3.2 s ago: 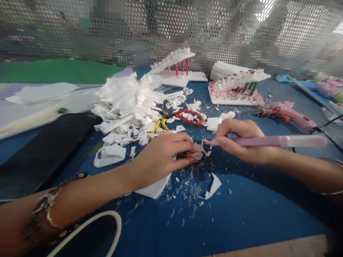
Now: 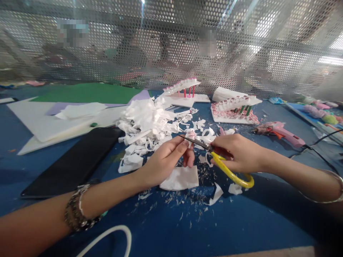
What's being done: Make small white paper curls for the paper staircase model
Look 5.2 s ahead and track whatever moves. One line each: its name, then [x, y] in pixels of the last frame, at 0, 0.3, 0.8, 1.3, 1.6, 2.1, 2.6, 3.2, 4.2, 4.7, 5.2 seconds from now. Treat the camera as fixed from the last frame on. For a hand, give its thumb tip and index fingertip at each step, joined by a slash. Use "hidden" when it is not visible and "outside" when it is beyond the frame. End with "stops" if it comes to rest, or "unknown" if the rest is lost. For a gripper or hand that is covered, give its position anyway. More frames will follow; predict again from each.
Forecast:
scissors with red and yellow handles: [219, 154] [219, 156] [219, 156] [220, 158] [219, 156] [218, 156] [217, 160] [215, 165] [221, 162] stops
small white and pink paper cutout: [190, 138] [190, 139] [192, 146] [193, 146] [193, 145] [192, 153] [193, 156] [192, 157] [193, 149] [194, 146] [197, 149]
pink hot glue gun: [280, 133] [280, 133] [280, 133] [280, 133] [280, 133] [280, 133] [280, 133] [280, 133] [280, 133] [275, 131] [272, 114]
left hand: [191, 141]/[191, 153] [190, 141]/[190, 155] [193, 149]/[192, 160] [195, 151]/[193, 162] [187, 150]/[194, 136] [193, 159]/[197, 151] [194, 162]/[196, 157] [193, 161]/[195, 157] [197, 151]/[196, 148] [193, 147]/[196, 142] [195, 149]/[198, 146]
right hand: [213, 161]/[224, 158] [215, 158]/[224, 158] [206, 166]/[216, 149] [207, 161]/[222, 154] [209, 159]/[222, 150] [212, 158]/[225, 149] [211, 163]/[223, 152] [211, 167]/[224, 161] [271, 136]/[279, 132] [274, 139]/[284, 139] [268, 134]/[278, 127]

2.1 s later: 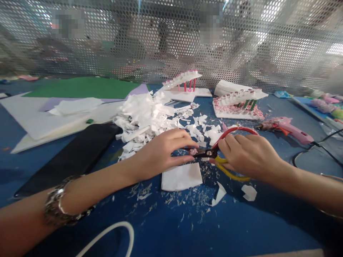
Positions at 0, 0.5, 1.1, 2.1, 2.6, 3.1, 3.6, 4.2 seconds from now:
scissors with red and yellow handles: [221, 154] [219, 159] [217, 164] [223, 161] stops
small white and pink paper cutout: [193, 151] [194, 155] [193, 156] [194, 147] [195, 144] [198, 147] stops
pink hot glue gun: [287, 128] [287, 128] [287, 128] [287, 128] [282, 127] [282, 108] [248, 121] [247, 121]
left hand: [194, 158]/[198, 149] [195, 160]/[197, 155] [194, 160]/[196, 155] [199, 149]/[197, 146] [195, 145]/[197, 140] [197, 147]/[199, 144] stops
right hand: [215, 156]/[228, 147] [213, 162]/[226, 150] [213, 165]/[227, 159] [278, 132]/[287, 128] [279, 136]/[290, 135] [275, 131]/[287, 123] [252, 144]/[256, 122] [254, 143]/[254, 123]

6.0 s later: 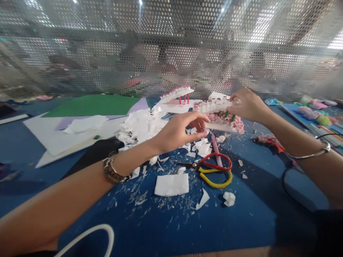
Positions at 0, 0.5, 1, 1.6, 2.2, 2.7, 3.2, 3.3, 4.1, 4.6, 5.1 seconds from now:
paper staircase model with green pillars: [220, 116] [200, 140] stops
left hand: [207, 135]/[209, 124] [209, 151]/[208, 151] [212, 155]/[211, 150] [213, 152]/[211, 147] [204, 162]/[212, 152] [208, 154]/[210, 148] [212, 152]/[210, 150] [212, 152]/[209, 150] [207, 159]/[210, 150] [209, 169]/[212, 150] [208, 172]/[214, 149]
right hand: [228, 108]/[229, 102] [206, 130]/[214, 123] [205, 131]/[212, 123] stops

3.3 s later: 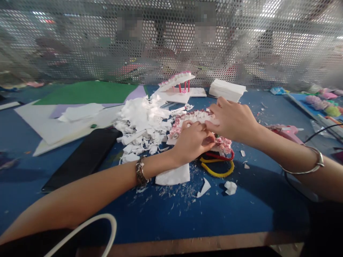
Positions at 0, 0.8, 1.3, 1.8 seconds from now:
left hand: [213, 142]/[211, 141] [208, 150]/[212, 140] [210, 159]/[214, 140] [210, 162]/[216, 140]

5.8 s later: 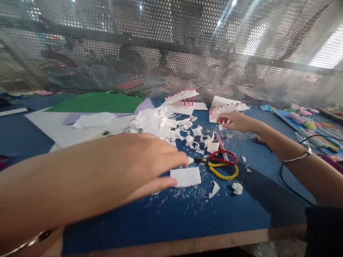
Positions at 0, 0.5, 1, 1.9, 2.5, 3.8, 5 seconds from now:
paper staircase model with green pillars: [227, 113] [232, 118] stops
long white tissue paper strip: hidden hidden hidden [199, 119] [204, 132] [212, 155] [204, 137]
right hand: [223, 126]/[217, 125] [208, 140]/[206, 137] [211, 133]/[212, 135] [207, 120]/[204, 115] [210, 129]/[208, 128] [215, 158]/[211, 146] [231, 144]/[230, 145]

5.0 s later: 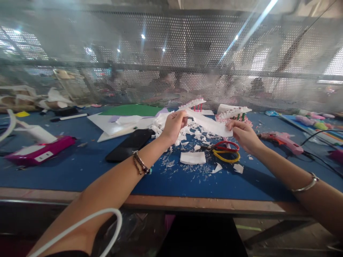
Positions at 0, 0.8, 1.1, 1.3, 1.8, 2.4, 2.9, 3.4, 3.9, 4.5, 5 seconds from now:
long white tissue paper strip: [208, 124] [218, 138] [225, 137] [225, 144] [219, 142] [231, 129] [231, 119] [208, 140] [198, 161] [213, 160] [213, 162]
left hand: [187, 113]/[180, 121] [217, 136]/[214, 138] [231, 151]/[226, 140] [230, 148]/[228, 145] [227, 147]/[219, 149] [222, 149]/[211, 158] [210, 143]/[209, 148] [200, 148]/[195, 152] [207, 192]/[201, 177] [196, 181]/[194, 184] [198, 186]/[195, 187]
right hand: [231, 130]/[230, 131] [220, 141]/[219, 143] [225, 130]/[212, 131] [227, 127]/[214, 128] [227, 123]/[223, 123] [243, 110]/[239, 112] [247, 106]/[244, 112] [219, 157]/[208, 142] [205, 191]/[202, 187] [205, 179]/[208, 184] [205, 186]/[207, 186]

